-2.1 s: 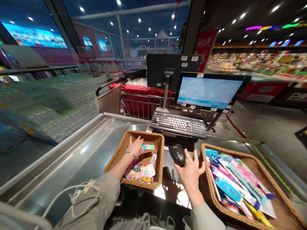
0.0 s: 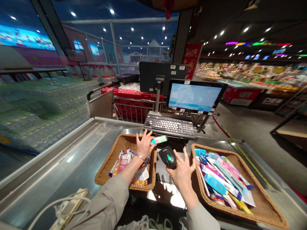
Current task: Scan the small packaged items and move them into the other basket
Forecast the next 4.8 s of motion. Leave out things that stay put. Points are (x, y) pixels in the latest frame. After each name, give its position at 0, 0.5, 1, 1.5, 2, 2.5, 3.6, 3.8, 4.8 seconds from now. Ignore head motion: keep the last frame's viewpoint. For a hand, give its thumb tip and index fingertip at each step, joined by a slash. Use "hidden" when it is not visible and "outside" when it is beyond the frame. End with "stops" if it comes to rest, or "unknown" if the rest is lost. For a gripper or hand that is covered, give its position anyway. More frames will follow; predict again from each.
black handheld barcode scanner: (168, 157) (172, 156) (181, 156) (193, 159) (204, 164) (220, 173) (244, 190) (244, 190) (208, 162)
green and white pack with teal cap: (159, 140) (162, 139) (168, 140) (179, 141) (191, 144) (206, 150) (223, 163) (222, 165) hidden
left hand: (155, 144)/(155, 139) (157, 143)/(157, 139) (164, 144)/(163, 138) (174, 145)/(174, 139) (185, 147)/(186, 142) (198, 150)/(199, 146) (215, 162)/(220, 158) (213, 162)/(218, 151) (184, 151)/(184, 139)
right hand: (170, 164)/(169, 159) (174, 163)/(174, 159) (183, 163)/(184, 157) (193, 166)/(195, 164) (205, 170)/(207, 169) (217, 176)/(223, 176) (242, 196)/(249, 193) (243, 196)/(249, 195) (206, 167)/(209, 168)

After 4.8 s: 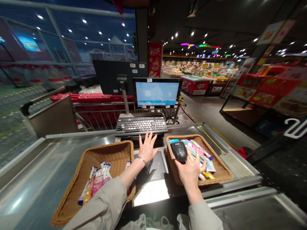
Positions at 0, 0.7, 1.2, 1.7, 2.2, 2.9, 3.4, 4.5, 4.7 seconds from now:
black handheld barcode scanner: (179, 151) (155, 151) (151, 154) stops
small pink and blue candy tube: hidden hidden hidden hidden hidden (104, 187) (103, 187) (105, 180) (105, 180)
left hand: (158, 147)/(157, 136) (124, 158)/(125, 150) (118, 168)/(119, 158) (119, 169)/(120, 161) (110, 174)/(113, 170) unknown
right hand: (178, 157)/(180, 157) (156, 158)/(157, 153) (152, 161)/(153, 158) (153, 163)/(155, 158) (153, 161)/(155, 156) stops

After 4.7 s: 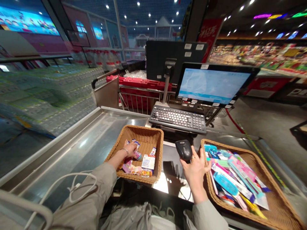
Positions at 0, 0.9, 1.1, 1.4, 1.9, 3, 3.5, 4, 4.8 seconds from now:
small pink and blue candy tube: (138, 155) (143, 143) (148, 139) (152, 135) (159, 134) (166, 134) (168, 134) stops
left hand: (136, 159)/(135, 153) (142, 144)/(142, 141) (145, 141)/(146, 138) (149, 137)/(150, 133) (156, 137)/(157, 133) (162, 136)/(163, 132) (163, 136)/(164, 132) stops
right hand: (184, 156)/(186, 152) (184, 156)/(185, 152) (183, 156)/(185, 152) (183, 156)/(184, 152) (183, 157)/(182, 155) (181, 160)/(180, 154) (183, 160)/(180, 155) stops

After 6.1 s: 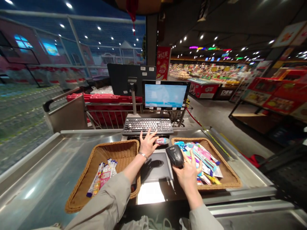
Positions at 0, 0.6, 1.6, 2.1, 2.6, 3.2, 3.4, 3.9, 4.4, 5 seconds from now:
black handheld barcode scanner: (175, 156) (194, 158) (223, 165) (227, 169) (209, 158) (187, 150) (180, 149) (168, 150) (159, 153) (153, 154)
small pink and blue candy tube: (162, 141) (177, 143) (191, 147) (198, 156) hidden hidden hidden hidden hidden hidden
left hand: (159, 144)/(159, 138) (173, 145)/(173, 139) (188, 149)/(190, 144) (195, 158)/(201, 147) (184, 151)/(183, 140) (159, 151)/(158, 139) (151, 152)/(149, 140) (134, 157)/(132, 146) (123, 165)/(123, 154) (109, 174)/(112, 162)
right hand: (175, 162)/(176, 159) (193, 162)/(196, 160) (220, 170)/(223, 169) (223, 172)/(229, 170) (206, 162)/(211, 159) (185, 154)/(187, 155) (180, 154)/(182, 155) (168, 156)/(169, 153) (160, 158)/(161, 156) (153, 159)/(155, 156)

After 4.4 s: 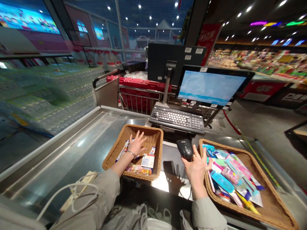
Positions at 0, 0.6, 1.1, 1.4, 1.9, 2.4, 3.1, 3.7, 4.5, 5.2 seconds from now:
black handheld barcode scanner: (185, 149) (178, 147) (178, 148) (179, 148) (180, 148) (183, 149) (186, 151) (187, 151) (185, 150) (182, 149)
flat pink packet: (131, 155) (131, 155) (131, 155) (128, 158) (138, 151) (145, 153) (147, 152) (146, 152) (148, 147) (150, 140)
left hand: (146, 148)/(147, 138) (132, 151)/(136, 141) (131, 156)/(134, 151) (133, 153)/(133, 152) (139, 142)/(137, 143) (142, 148)/(140, 147) (144, 159)/(144, 148) (143, 159)/(144, 149) (144, 150)/(147, 142) (147, 142)/(149, 134)
right hand: (185, 154)/(186, 153) (177, 153)/(179, 151) (178, 153)/(180, 149) (179, 153)/(182, 150) (180, 153)/(182, 151) (182, 154)/(184, 154) (185, 155)/(188, 153) (187, 156)/(188, 155) (186, 156)/(187, 154) (183, 156)/(183, 154)

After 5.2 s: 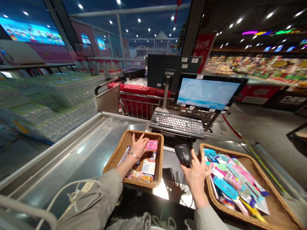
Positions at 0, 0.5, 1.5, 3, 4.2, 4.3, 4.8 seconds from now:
black handheld barcode scanner: (183, 154) (183, 154) (184, 152) (194, 155) (226, 172) (231, 175) (252, 191)
flat pink packet: (151, 145) (157, 140) hidden (178, 138) (207, 147) (211, 149) (229, 159)
left hand: (148, 147)/(150, 140) (153, 144)/(155, 135) unknown
right hand: (184, 161)/(185, 159) (184, 161)/(185, 160) (185, 160)/(185, 159) (194, 163)/(196, 158) (224, 178)/(231, 176) (229, 180)/(235, 180) (251, 198)/(256, 199)

